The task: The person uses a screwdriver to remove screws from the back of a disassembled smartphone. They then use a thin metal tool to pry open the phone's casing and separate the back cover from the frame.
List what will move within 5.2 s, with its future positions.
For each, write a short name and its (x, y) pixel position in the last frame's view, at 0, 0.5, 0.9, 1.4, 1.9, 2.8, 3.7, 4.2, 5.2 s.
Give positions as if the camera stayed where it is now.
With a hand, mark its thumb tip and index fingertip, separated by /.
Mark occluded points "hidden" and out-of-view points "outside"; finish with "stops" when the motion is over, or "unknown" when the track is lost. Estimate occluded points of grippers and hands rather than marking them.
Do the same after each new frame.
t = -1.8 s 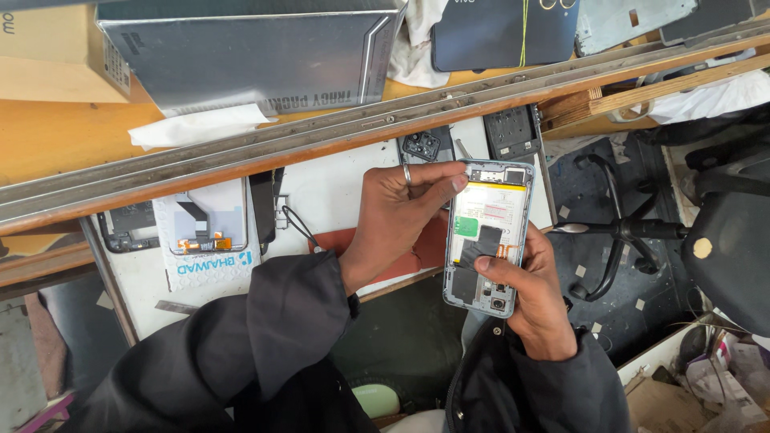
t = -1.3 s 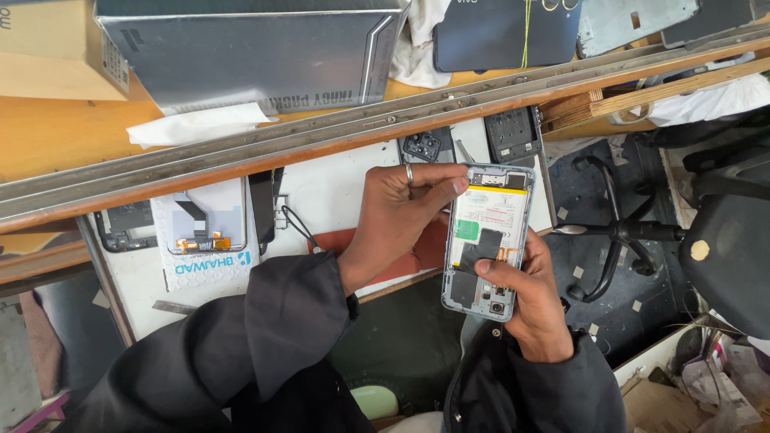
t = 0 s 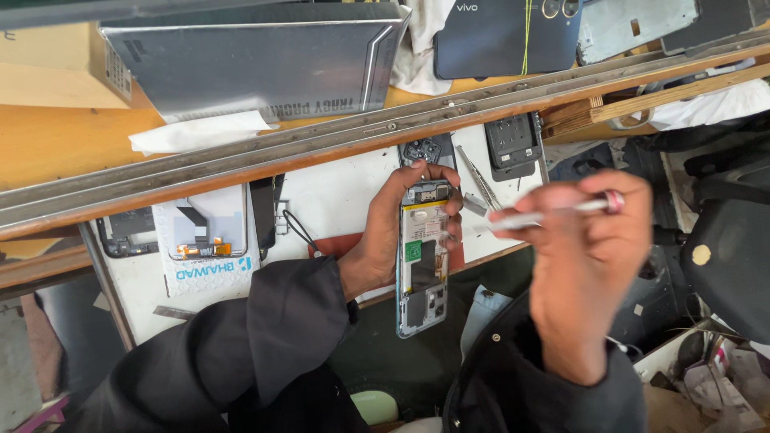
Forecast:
silver screwdriver with pink cap: (553, 214) (492, 199) (489, 197) (492, 189) (489, 189) (471, 186) (477, 178) (482, 182) (490, 186)
right hand: (564, 189)/(590, 182) (464, 193)/(516, 187) (461, 194)/(513, 184) (477, 180)/(521, 170) (480, 181)/(523, 171) (454, 189)/(483, 168) (462, 192)/(484, 146) (467, 193)/(499, 152) (478, 184)/(511, 151)

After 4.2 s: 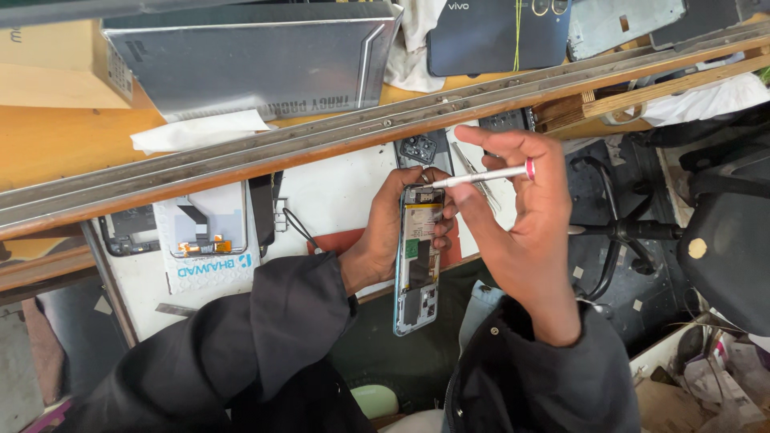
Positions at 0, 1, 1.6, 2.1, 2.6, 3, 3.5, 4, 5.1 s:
light blue smartphone with back removed: (417, 259) (419, 260) (417, 259) (416, 257) (417, 258) (419, 254) (448, 251) (463, 214) (481, 251)
silver screwdriver with pink cap: (479, 177) (487, 181) (479, 185) (481, 188) (575, 162) (462, 259) (487, 284) (523, 319) (545, 271)
left hand: (415, 169)/(446, 188) (421, 169)/(452, 187) (416, 171)/(449, 188) (416, 168)/(449, 190) (413, 168)/(447, 194) (399, 161)/(448, 180) (405, 150)/(461, 164) (389, 152)/(433, 143) (429, 202)/(462, 190)
right hand: (465, 189)/(495, 148) (475, 180)/(508, 147) (463, 198)/(498, 164) (470, 198)/(500, 167) (565, 151)/(563, 147) (439, 260)/(436, 265) (471, 260)/(450, 240) (498, 263)/(491, 234) (499, 265)/(484, 237)

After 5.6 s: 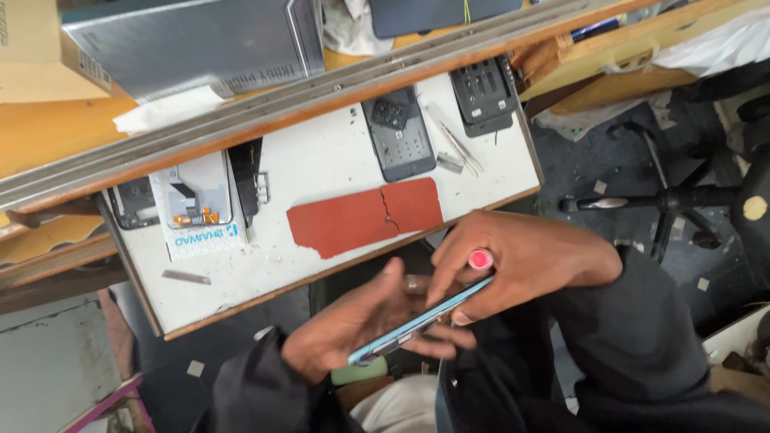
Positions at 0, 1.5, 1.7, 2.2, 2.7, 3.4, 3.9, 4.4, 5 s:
light blue smartphone with back removed: (421, 321) (406, 286) (406, 282) (409, 276) (423, 277) (438, 262) (473, 268) (472, 325) (422, 291)
silver screwdriver with pink cap: (480, 260) (461, 122) (471, 123) stops
thin flat metal pry tool: (450, 162) (450, 162) (469, 173) (478, 184) (509, 189) hidden hidden hidden hidden
left hand: (391, 252)/(463, 293) (383, 231)/(473, 245) (382, 229)/(473, 245) (380, 222)/(478, 240) (411, 265)/(431, 220) (450, 249)/(437, 220) (499, 290)/(470, 245) (496, 307)/(457, 213) (415, 252)/(412, 246)
right hand: (464, 321)/(439, 307) (462, 173)/(458, 158) (464, 183)/(473, 177) (465, 204)/(476, 176) (507, 192)/(506, 177) (492, 247)/(466, 229) (505, 252)/(473, 244) (478, 283)/(456, 277) (469, 271)/(462, 245)

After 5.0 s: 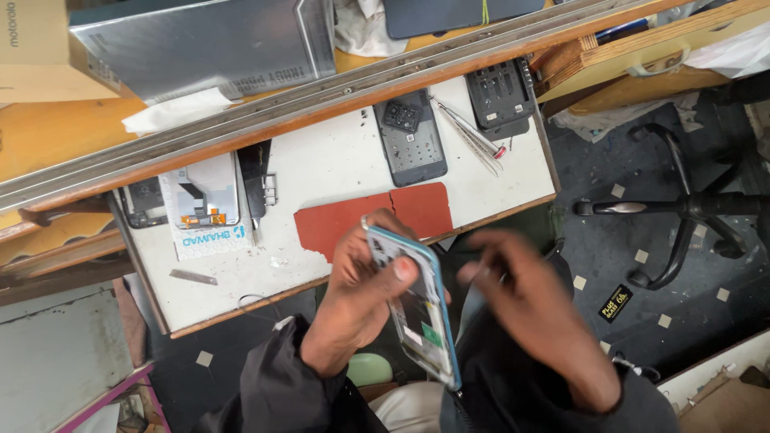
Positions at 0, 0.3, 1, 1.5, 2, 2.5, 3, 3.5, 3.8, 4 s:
light blue smartphone with back removed: (415, 303) (426, 309) (436, 303) (426, 294) (435, 313) (433, 314) (424, 304) (383, 261) (388, 227) (385, 218)
thin flat metal pry tool: hidden (499, 258) (470, 264) (465, 269) (459, 270) (457, 269) (461, 241) (441, 182) (430, 152) (423, 133)
left hand: (408, 262)/(407, 254) (415, 254)/(407, 249) (438, 269)/(420, 259) (439, 278)/(404, 258) (442, 282)/(419, 266) (437, 284)/(419, 267) (424, 257)/(413, 253) (406, 203)/(377, 207) (406, 158)/(395, 160) (398, 148)/(393, 154)
right hand: (471, 278)/(465, 250) (511, 267)/(506, 249) (474, 271)/(489, 253) (465, 276)/(482, 261) (475, 273)/(464, 261) (470, 272)/(458, 258) (475, 240)/(453, 232) (421, 208)/(432, 221) (425, 158)/(433, 177) (437, 143)/(447, 161)

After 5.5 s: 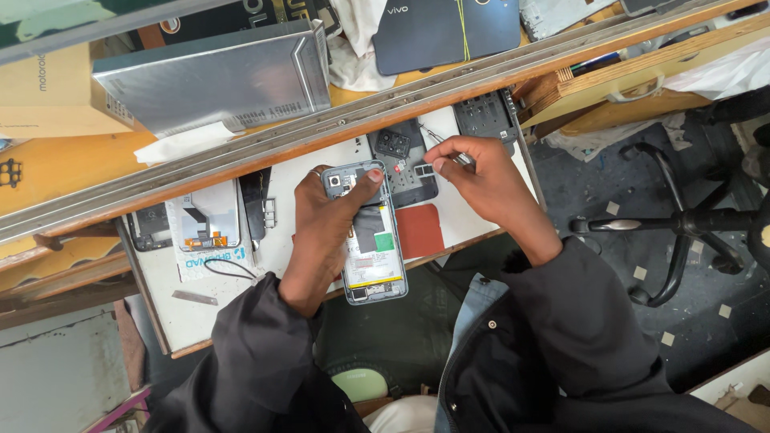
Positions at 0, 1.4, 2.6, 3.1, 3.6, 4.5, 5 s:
light blue smartphone with back removed: (367, 232) (411, 253) (416, 306) (391, 295) (384, 312) (388, 330) (388, 325)
thin flat metal pry tool: (463, 158) (476, 290) (455, 266) (451, 287) hidden hidden hidden
left hand: (377, 173)/(361, 176) (389, 231)/(401, 198) (420, 293)/(421, 269) (442, 308)/(434, 287) (438, 325)/(430, 294) (446, 340)/(436, 307) (447, 343)/(434, 309)
right hand: (432, 164)/(427, 162) (444, 306)/(448, 291) (462, 283)/(471, 253) (443, 285)/(465, 275) (442, 318)/(463, 300) (449, 373)/(457, 330) (445, 342)/(459, 322)

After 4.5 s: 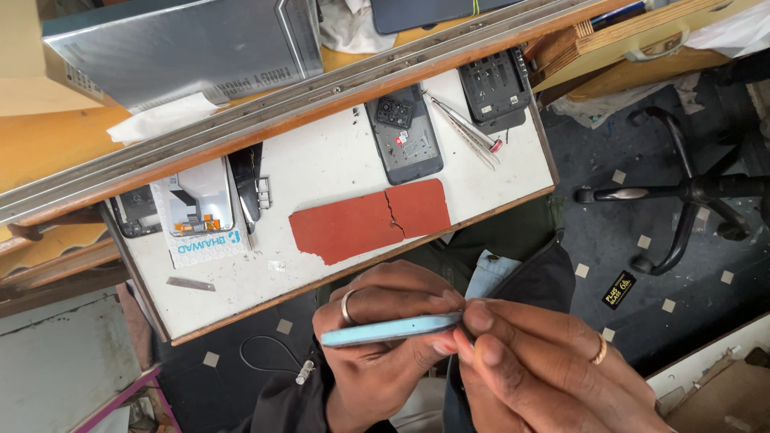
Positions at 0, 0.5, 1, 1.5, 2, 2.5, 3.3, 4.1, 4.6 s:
light blue smartphone with back removed: (392, 330) (392, 324) (408, 342) (410, 312) (415, 289) (401, 274) (390, 276) (390, 292) (392, 279)
thin flat metal pry tool: hidden hidden hidden (475, 296) (477, 292) (478, 294) (476, 294) (488, 307) (480, 299)
left hand: (458, 341)/(447, 302) (459, 343)/(445, 304) (470, 344)/(443, 314) (439, 336)/(433, 291) (415, 284)/(419, 260) (398, 263)/(406, 238) (402, 278)/(404, 254) (422, 318)/(416, 277) (402, 289)/(402, 259)
right hand: (462, 373)/(473, 332) (457, 341)/(474, 322) (458, 345)/(477, 337) (484, 310)/(493, 278) (491, 299)/(496, 275) (491, 301)/(496, 278) (485, 298)/(499, 284) (493, 310)/(509, 296) (489, 303)/(503, 284)

